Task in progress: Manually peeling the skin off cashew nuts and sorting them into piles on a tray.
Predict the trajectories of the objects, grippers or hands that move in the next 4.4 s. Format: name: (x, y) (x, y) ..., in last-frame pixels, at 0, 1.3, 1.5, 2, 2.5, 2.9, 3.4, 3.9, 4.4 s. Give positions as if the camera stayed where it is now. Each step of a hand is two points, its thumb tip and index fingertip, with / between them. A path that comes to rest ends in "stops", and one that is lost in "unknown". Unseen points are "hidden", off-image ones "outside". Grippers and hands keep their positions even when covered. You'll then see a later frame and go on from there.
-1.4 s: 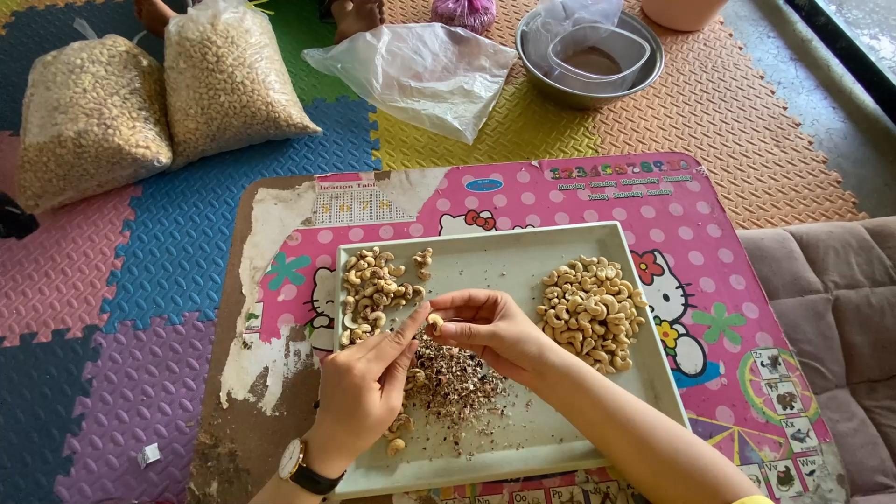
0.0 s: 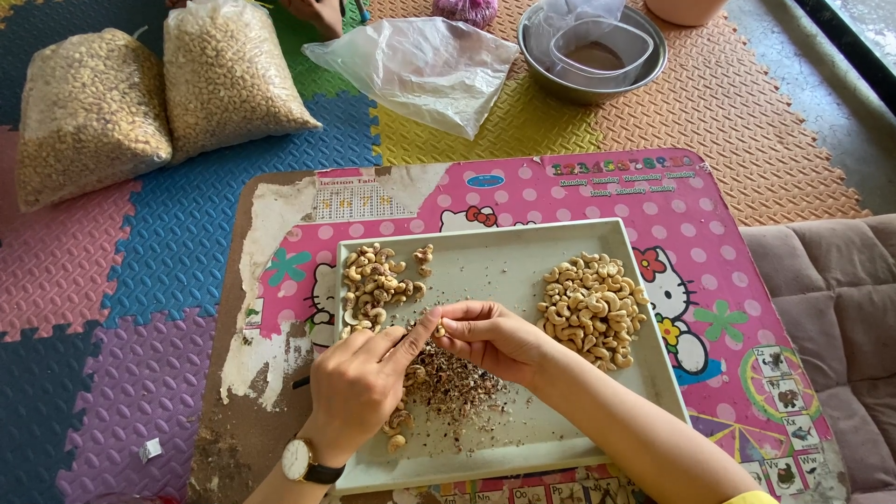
thin black peeling knife: (364, 358) (366, 360) (362, 357) (362, 359) (360, 351) (354, 348) (343, 361) stops
left hand: (393, 344)/(431, 312) (417, 355)/(418, 340) (415, 354)/(415, 336) (417, 350)/(412, 336) (411, 339)/(404, 319) (388, 322)/(382, 314) (216, 337)/(204, 305) unknown
right hand: (452, 325)/(437, 315) (450, 332)/(438, 323) (449, 331)/(438, 320) (449, 329)/(438, 320) (448, 321)/(432, 314) (447, 324)/(435, 295) (472, 305)/(457, 291) (561, 303)/(550, 288) (561, 304)/(554, 276)

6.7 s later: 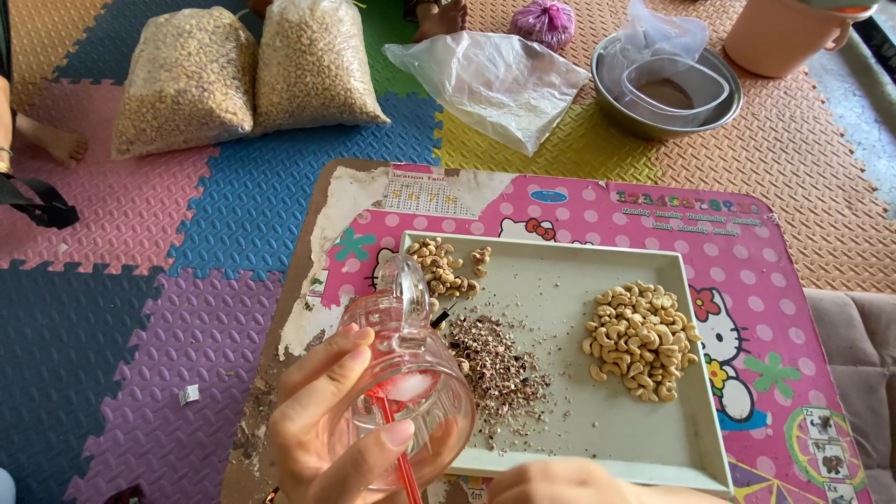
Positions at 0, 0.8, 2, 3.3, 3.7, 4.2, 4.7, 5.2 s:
clear glass mug with red straw: (402, 392) (395, 383) (386, 384) (380, 388) (366, 392) (97, 366) (127, 452) (143, 448)
cashew nut: hidden hidden (471, 286) (490, 306) (492, 307) (507, 307) (520, 314) (529, 301)
left hand: (424, 421)/(366, 387) (401, 440)/(363, 346) (435, 428)/(344, 382) (425, 452)/(344, 361) (431, 425)/(374, 399) (149, 356)/(47, 344) (152, 436)/(80, 452) (172, 298)/(170, 301)
right hand: outside (461, 259)/(450, 258) (485, 310)/(470, 290) (501, 321)/(487, 305) (501, 316)/(489, 305) (513, 318)/(506, 302) (531, 317)/(519, 304) (544, 301)/(534, 294)

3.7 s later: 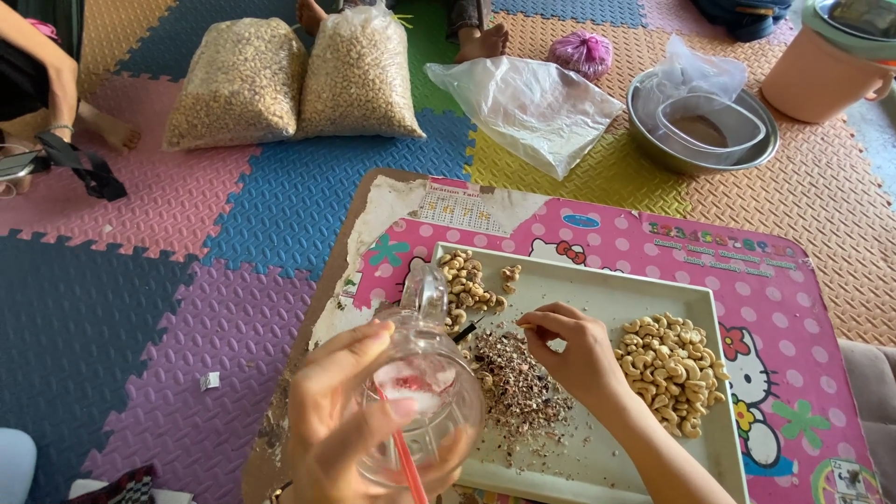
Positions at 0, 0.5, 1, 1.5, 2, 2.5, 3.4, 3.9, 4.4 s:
clear glass mug with red straw: (416, 396) (144, 344) (147, 431) (170, 428) (218, 423) stops
cashew nut: (522, 325) (537, 326) (548, 334) (558, 322) (550, 332) (545, 344) (546, 338) (551, 345) (533, 342)
left hand: (467, 436)/(420, 404) (187, 339)/(100, 318) (171, 418)/(103, 425) (219, 285)/(217, 288) (552, 340)/(553, 332) (543, 357)/(547, 354) (544, 354)/(551, 348) (539, 351)/(553, 335) (534, 356)/(539, 355)
right hand: (530, 334)/(519, 322) (542, 338)/(536, 321) (559, 338)/(548, 324) (573, 324)/(564, 315) (557, 341)/(551, 330) (550, 352)/(547, 342) (560, 339)/(551, 328) (557, 336)/(547, 334) (543, 355)/(536, 338)

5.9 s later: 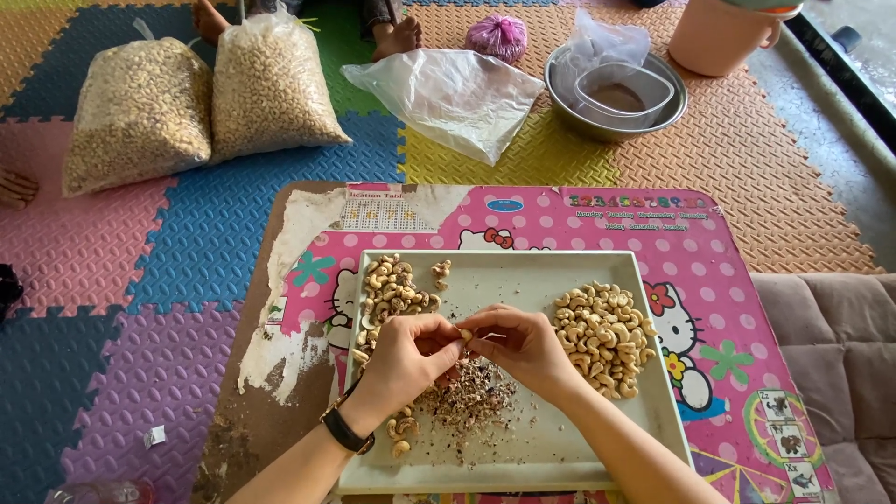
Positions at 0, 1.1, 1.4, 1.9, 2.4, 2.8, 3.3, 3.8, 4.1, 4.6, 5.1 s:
thin black peeling knife: (361, 379) (361, 379) (370, 373) (382, 365) (389, 367) (395, 370) (399, 375) (402, 373) (387, 380) (374, 380) (367, 382)
cashew nut: (465, 335) (465, 339) (480, 318) (484, 310) (470, 328) (462, 340) (462, 346) (462, 341) (478, 335) hidden hidden
left hand: (461, 347)/(464, 346) (460, 348)/(467, 350) (404, 314)/(411, 301) (412, 355)/(402, 337) (436, 353)/(434, 337) (442, 360)/(460, 315) (442, 364)/(462, 320) (442, 357)/(455, 318) (433, 355)/(432, 321) (432, 372)/(416, 373) (429, 371)/(414, 378)
right hand: (472, 344)/(464, 325) (467, 345)/(465, 331) (487, 325)/(479, 306) (496, 318)/(483, 299) (487, 334)/(471, 327) (479, 346)/(465, 337) (478, 349)/(465, 341) (478, 349)/(461, 336) (484, 342)/(475, 333) (523, 371)/(517, 367) outside

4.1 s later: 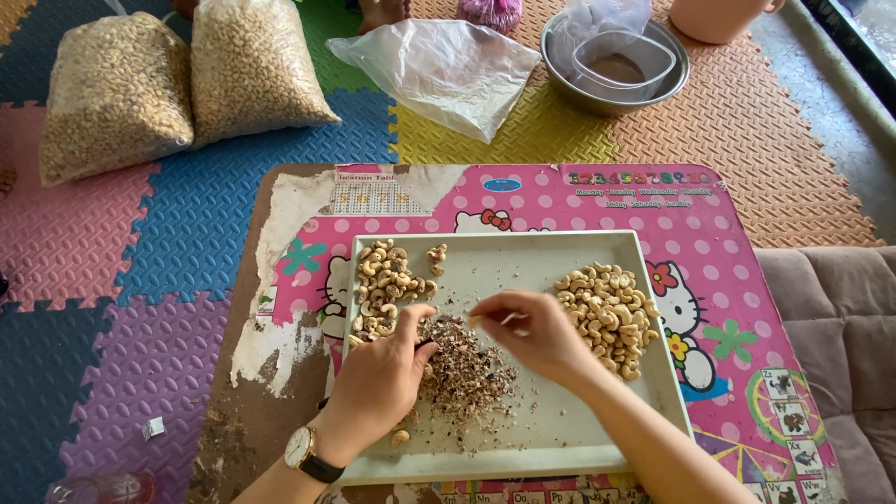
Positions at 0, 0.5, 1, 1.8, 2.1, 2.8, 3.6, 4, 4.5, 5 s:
cashew nut with brown skin: hidden hidden hidden hidden (394, 253) (449, 317) (449, 322) stops
left hand: (428, 342)/(427, 308) (428, 359)/(412, 361) (425, 358)/(410, 366) (418, 373)/(412, 375) (434, 358)/(435, 343) (427, 354)/(439, 305) (415, 351)/(437, 302) (420, 344)/(438, 302) stops
right hand: (481, 328)/(472, 318) (520, 358)/(515, 355) outside (387, 261)/(374, 256) (408, 270)/(389, 250) (454, 336)/(446, 303) (452, 341)/(444, 310) stops

